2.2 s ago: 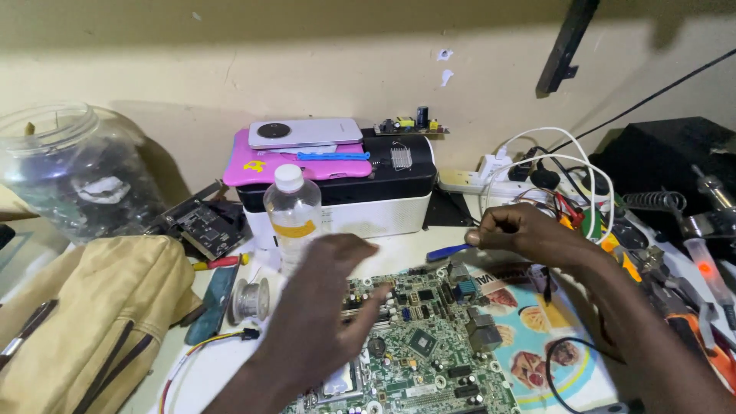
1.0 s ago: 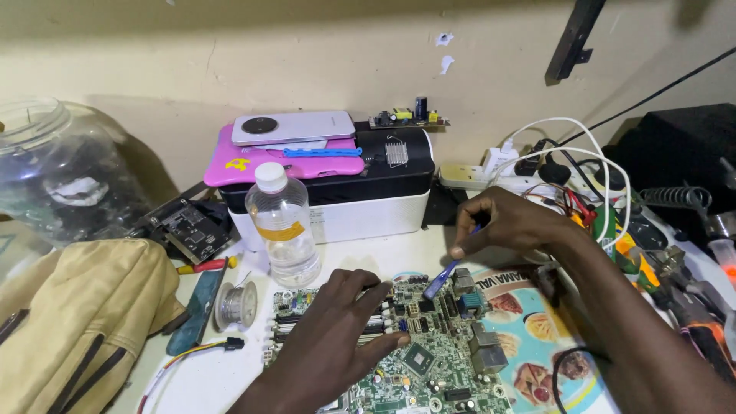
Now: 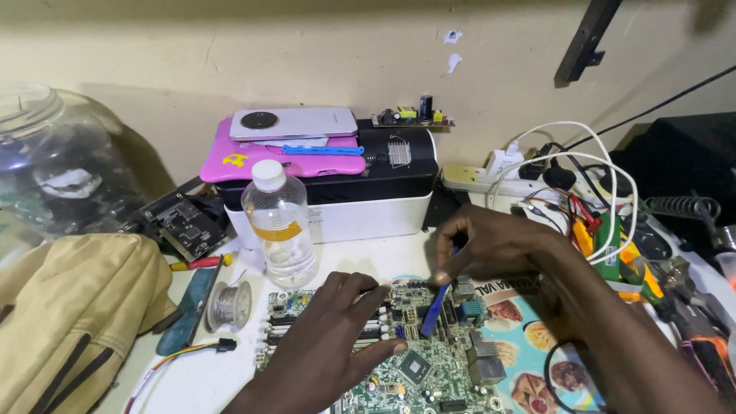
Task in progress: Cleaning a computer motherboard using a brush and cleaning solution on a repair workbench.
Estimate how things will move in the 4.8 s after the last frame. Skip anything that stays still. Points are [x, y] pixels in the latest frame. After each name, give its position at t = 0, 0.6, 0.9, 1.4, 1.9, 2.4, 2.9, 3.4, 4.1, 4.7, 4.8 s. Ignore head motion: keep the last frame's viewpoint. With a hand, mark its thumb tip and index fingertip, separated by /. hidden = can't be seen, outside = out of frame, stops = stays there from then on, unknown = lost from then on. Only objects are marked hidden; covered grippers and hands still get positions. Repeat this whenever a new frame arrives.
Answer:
blue toothbrush: [443, 290] [454, 278] [456, 282] [458, 307] [502, 220] [523, 367] [462, 344] [503, 374] [484, 365] [582, 398] [534, 397]
green computer motherboard: [382, 368] [382, 373] [384, 379] [387, 394] [388, 385] [380, 388] [380, 382] [388, 392] [383, 391] [378, 384] [376, 380]
left hand: [402, 344]/[392, 289] [404, 350]/[394, 293] [407, 356]/[398, 304] [413, 371]/[407, 312] [410, 358]/[394, 305] [400, 350]/[387, 289] [397, 343]/[401, 307] [404, 349]/[410, 315] [401, 346]/[403, 313] [399, 341]/[400, 308] [394, 339]/[397, 308]
right hand: [441, 275]/[447, 270] [453, 266]/[457, 262] [452, 272]/[458, 267] [451, 295]/[458, 288] [503, 217]/[512, 218] [529, 390]/[517, 356] [485, 393]/[465, 332] outside/[497, 363] outside/[489, 359] outside/[571, 386] outside/[544, 378]

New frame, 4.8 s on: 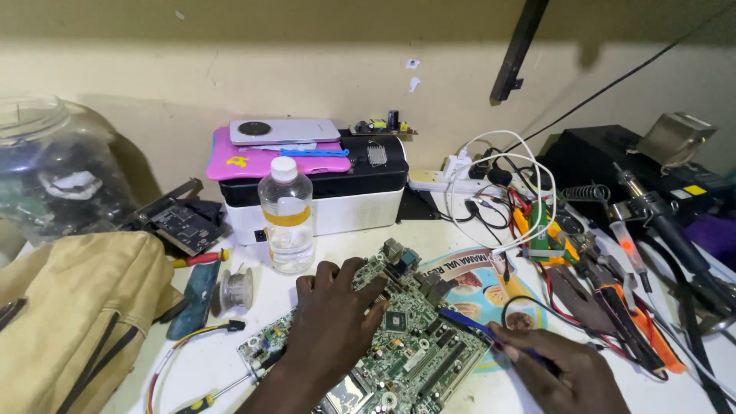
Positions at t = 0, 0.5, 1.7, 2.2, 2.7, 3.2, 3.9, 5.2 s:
blue toothbrush: [497, 338] [500, 368] [476, 327] [466, 324] [456, 320] [455, 318] [448, 323] [461, 248]
green computer motherboard: [370, 343] [372, 343] [367, 336] [363, 334] [363, 335] [364, 337] [360, 338] [350, 338]
left hand: [385, 305]/[384, 282] [385, 306]/[385, 282] [381, 298]/[380, 278] [379, 296]/[380, 280] [381, 297]/[379, 281] [380, 299]/[379, 281] [377, 299]/[377, 282] [317, 231]/[252, 202]
right hand: [514, 350]/[503, 323] [504, 358]/[527, 396] [461, 378]/[473, 319] unknown

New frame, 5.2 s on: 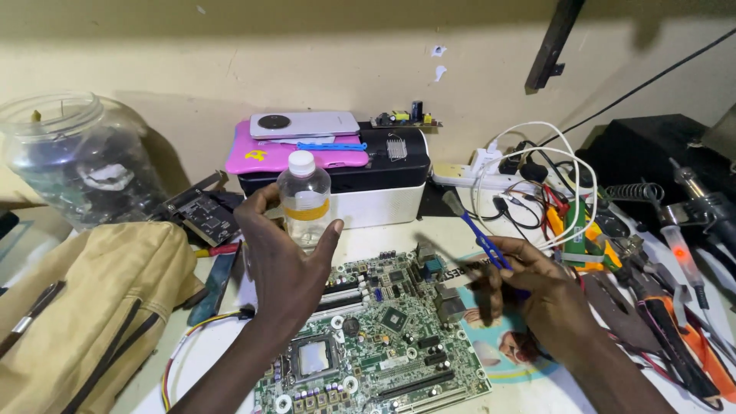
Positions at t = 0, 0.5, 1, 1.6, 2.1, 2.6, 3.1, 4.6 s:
blue toothbrush: [486, 245] [465, 274] [439, 285] [551, 214] [535, 224] [484, 285] [481, 288] [475, 293]
green computer motherboard: [366, 334] [373, 327] [343, 314] [360, 309] [360, 309] [360, 309] [360, 309] [354, 303]
clear plastic bottle with white cap and yellow label: [306, 207] [274, 189] [301, 195] [351, 283] [345, 306] [343, 304] [371, 228] [485, 210]
left hand: [335, 224]/[271, 194] [296, 192]/[257, 174] [321, 206]/[297, 157] [357, 315]/[363, 252] [322, 327]/[339, 284] [318, 324]/[337, 289] [400, 263]/[374, 190] [412, 290]/[403, 240]
right hand: [503, 278]/[485, 250] [458, 315]/[461, 288] [438, 314]/[447, 295] [564, 226]/[526, 252] [555, 230]/[521, 256] [501, 279]/[500, 297] [492, 282]/[494, 299] [495, 282]/[484, 286]

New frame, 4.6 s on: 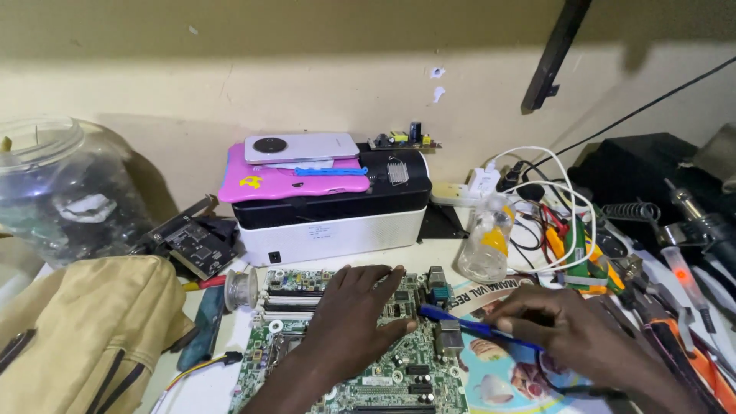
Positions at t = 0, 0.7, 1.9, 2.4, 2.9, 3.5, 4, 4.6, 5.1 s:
blue toothbrush: [481, 329] [479, 327] [467, 322] [509, 326] [477, 329] [462, 309] [495, 308] [480, 387] [496, 373]
green computer motherboard: [354, 343] [352, 342] [351, 346] [351, 354] [352, 351] [353, 356] [354, 355] [354, 356] [355, 362]
clear plastic bottle with white cap and yellow label: [488, 239] [491, 221] [471, 227] stops
right hand: [501, 317]/[490, 320] [479, 247]/[513, 204] [485, 330]/[478, 329] [519, 327]/[517, 328] [485, 330]/[486, 337] [463, 306]/[476, 307] [499, 305]/[506, 303] [488, 374]/[494, 372] [498, 362]/[504, 365]

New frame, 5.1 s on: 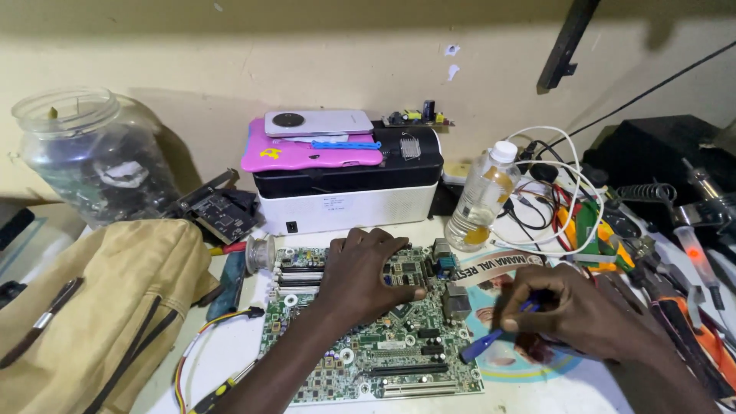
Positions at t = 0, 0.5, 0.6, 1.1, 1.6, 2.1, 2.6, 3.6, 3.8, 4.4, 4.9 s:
blue toothbrush: [501, 330] [524, 261] [523, 261] [485, 322] [585, 202] [536, 170] [573, 211] [494, 267] [516, 276] [451, 335] [441, 361]
green computer motherboard: [368, 317] [374, 311] [374, 311] [374, 311] [372, 309] [362, 318] [363, 312] [369, 320] [366, 321] [365, 335] [377, 340]
clear plastic bottle with white cap and yellow label: [482, 197] [482, 197] [482, 197] [482, 197] [482, 197] [476, 193] [489, 211] [475, 206] stops
left hand: [425, 291]/[405, 238] [409, 269]/[390, 224] [397, 282]/[392, 256] [371, 377]/[369, 369] [362, 335]/[364, 313] [318, 413]/[320, 331] [332, 392]/[320, 329] [302, 339]/[259, 309] [302, 331]/[237, 322] [336, 347]/[279, 320] [345, 362]/[318, 326]
right hand: [504, 319]/[509, 322] [524, 257]/[536, 276] [523, 256]/[535, 277] [476, 329]/[479, 323] [524, 222]/[543, 250] [456, 204]/[507, 187] [497, 242]/[531, 211] [454, 300]/[471, 280] [460, 297]/[500, 312] [399, 337]/[438, 351] [380, 352]/[409, 341]

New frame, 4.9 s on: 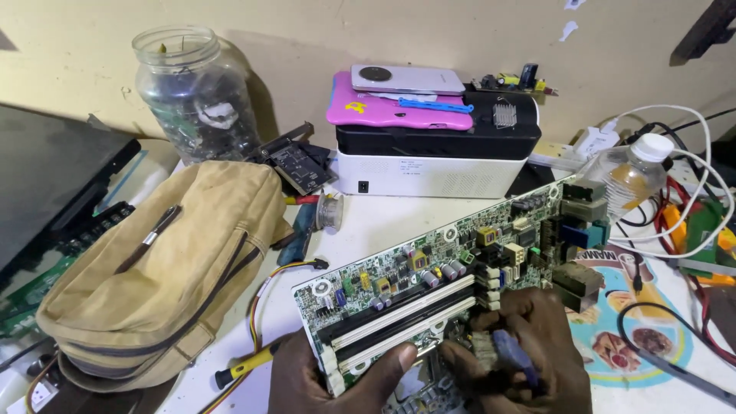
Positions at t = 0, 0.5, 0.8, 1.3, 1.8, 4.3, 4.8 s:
blue toothbrush: [517, 356] [502, 342] [527, 314] [528, 315] [523, 316] hidden hidden
green computer motherboard: [454, 322] [438, 306] [440, 308] [444, 304] [446, 297] [467, 322] [460, 333]
left hand: [420, 338]/[391, 297] [389, 321]/[357, 287] [391, 342]/[370, 268] [381, 332]/[340, 294] [377, 320]/[358, 273] [350, 291]/[351, 260] [353, 279]/[331, 261]
right hand: [449, 334]/[483, 329] [451, 334]/[478, 310] [454, 345]/[467, 307] [458, 341]/[471, 308] [480, 325]/[494, 296] unknown

